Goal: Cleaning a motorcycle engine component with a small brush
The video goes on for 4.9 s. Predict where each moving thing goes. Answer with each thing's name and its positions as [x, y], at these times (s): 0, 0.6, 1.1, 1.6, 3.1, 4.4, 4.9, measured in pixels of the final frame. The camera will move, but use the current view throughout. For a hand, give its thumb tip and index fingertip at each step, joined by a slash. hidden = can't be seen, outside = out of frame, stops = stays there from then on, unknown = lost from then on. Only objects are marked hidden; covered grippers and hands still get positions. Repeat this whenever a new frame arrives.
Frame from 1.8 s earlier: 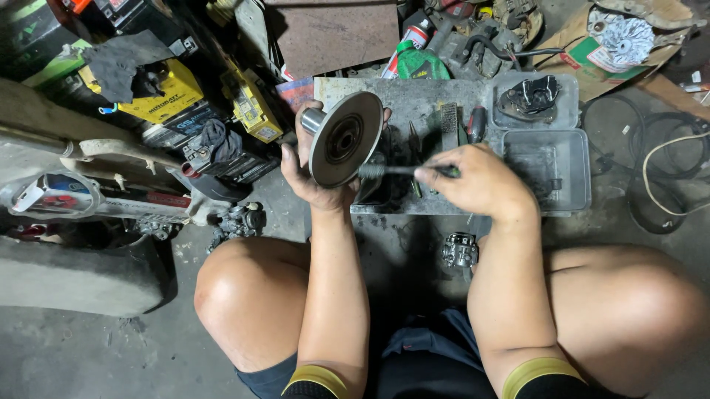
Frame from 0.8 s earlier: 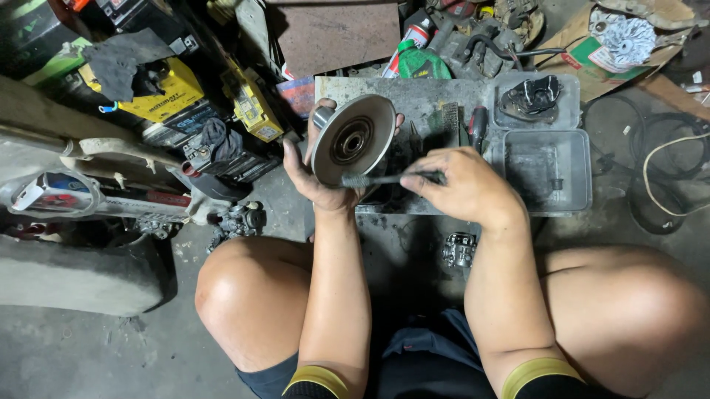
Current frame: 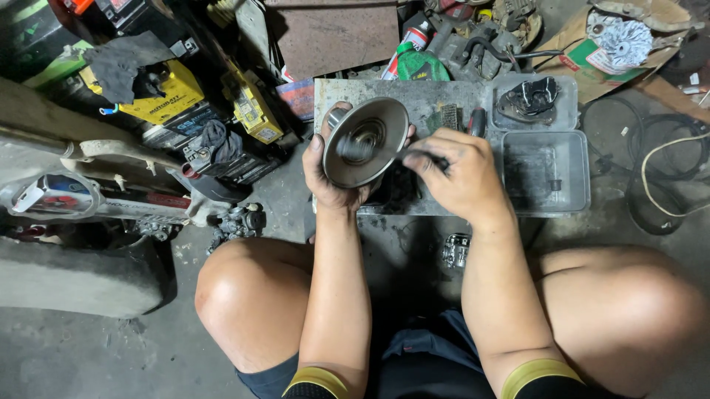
round metal pulley with shaft: [364, 142] [358, 136] [365, 139] [354, 128] [350, 134] [361, 142] [369, 149]
small green-handled toothbrush: [397, 153] [415, 126] [410, 132] [409, 133] [400, 162] [396, 167] [400, 180]
left hand: [317, 139]/[338, 97] [307, 137]/[331, 99] [320, 136]/[338, 109] [313, 133]/[323, 107] [301, 136]/[318, 91] [307, 138]/[334, 96] [313, 134]/[347, 104]
right hand: [406, 154]/[408, 161] [421, 138]/[435, 147] [410, 140]/[434, 139] [415, 147]/[432, 153] [404, 171]/[418, 169] [403, 173]/[416, 166] [409, 186]/[422, 184]

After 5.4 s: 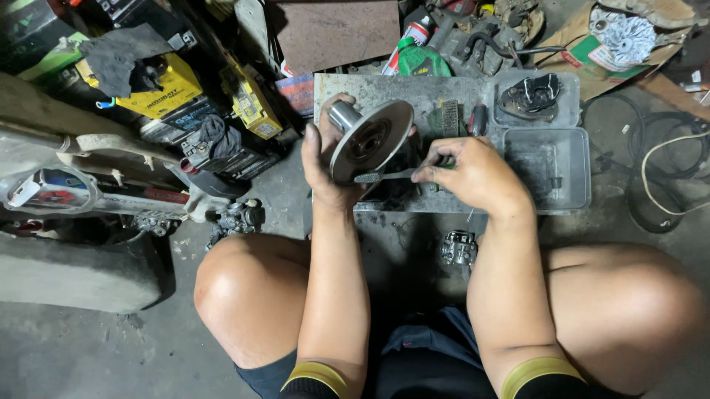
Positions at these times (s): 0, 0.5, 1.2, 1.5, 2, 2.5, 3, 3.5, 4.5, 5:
round metal pulley with shaft: [369, 142] [356, 137] [352, 139] [355, 136] [367, 136] [373, 135] [380, 137] stops
small green-handled toothbrush: [404, 174] [395, 168] [415, 154] [418, 151] [414, 150] [421, 157] [430, 151] [439, 150] [434, 157] [439, 145]
left hand: [305, 125]/[349, 90] [292, 135]/[332, 90] [286, 141]/[329, 99] [285, 138]/[330, 105] [294, 135]/[345, 107] [299, 129]/[355, 97] [307, 133]/[355, 100] [310, 131]/[351, 87] [314, 128]/[353, 93] [318, 131]/[352, 96]
right hand: [418, 179]/[427, 176] [410, 175]/[418, 176] [422, 161]/[434, 158] [422, 156]/[435, 155] [423, 159]/[435, 159] [434, 166]/[445, 169] [440, 160]/[449, 161] [458, 158]/[469, 165] [451, 168]/[464, 168] [451, 157]/[466, 157]

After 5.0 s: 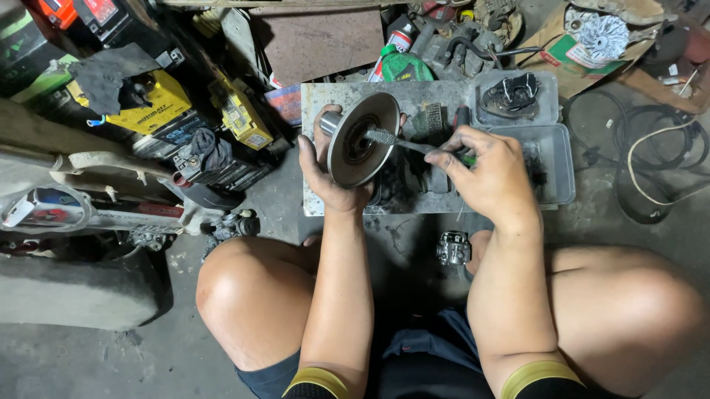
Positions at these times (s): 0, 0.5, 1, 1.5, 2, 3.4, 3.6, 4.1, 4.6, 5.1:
round metal pulley with shaft: [362, 140] [358, 141] [346, 144] [341, 140] [329, 143] [331, 137] [345, 136] [350, 135] [341, 139] [344, 143]
small green-handled toothbrush: [419, 147] [418, 151] [415, 153] [385, 180] [392, 165] [409, 140] [412, 139] [397, 168] [412, 146] [385, 171]
left hand: [300, 139]/[332, 104] [293, 137]/[332, 100] [277, 140]/[326, 106] [277, 146]/[322, 104] [270, 161]/[293, 118] [265, 141]/[308, 106] [271, 140]/[315, 111] [273, 127]/[332, 96] [269, 126]/[319, 99] [271, 136]/[320, 105]
right hand: [431, 159]/[447, 158] [435, 163]/[449, 161] [428, 162]/[439, 162] [390, 187]/[403, 188] [403, 171]/[410, 177] [420, 150]/[426, 143] [420, 147]/[427, 142] [412, 173]/[414, 169] [425, 154]/[426, 150] [400, 174]/[402, 174]

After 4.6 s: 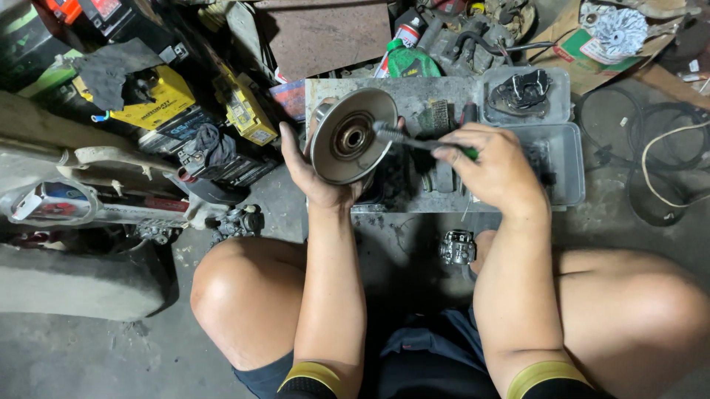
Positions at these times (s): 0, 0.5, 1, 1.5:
small green-handled toothbrush: [426, 144] [397, 169] [402, 177] [422, 165]
left hand: [283, 122]/[333, 95] [284, 131]/[334, 101] [298, 133]/[344, 103] [291, 135]/[333, 107]
right hand: [439, 152]/[439, 149] [413, 172]/[415, 172] [421, 180]/[421, 179] [437, 174]/[441, 169]

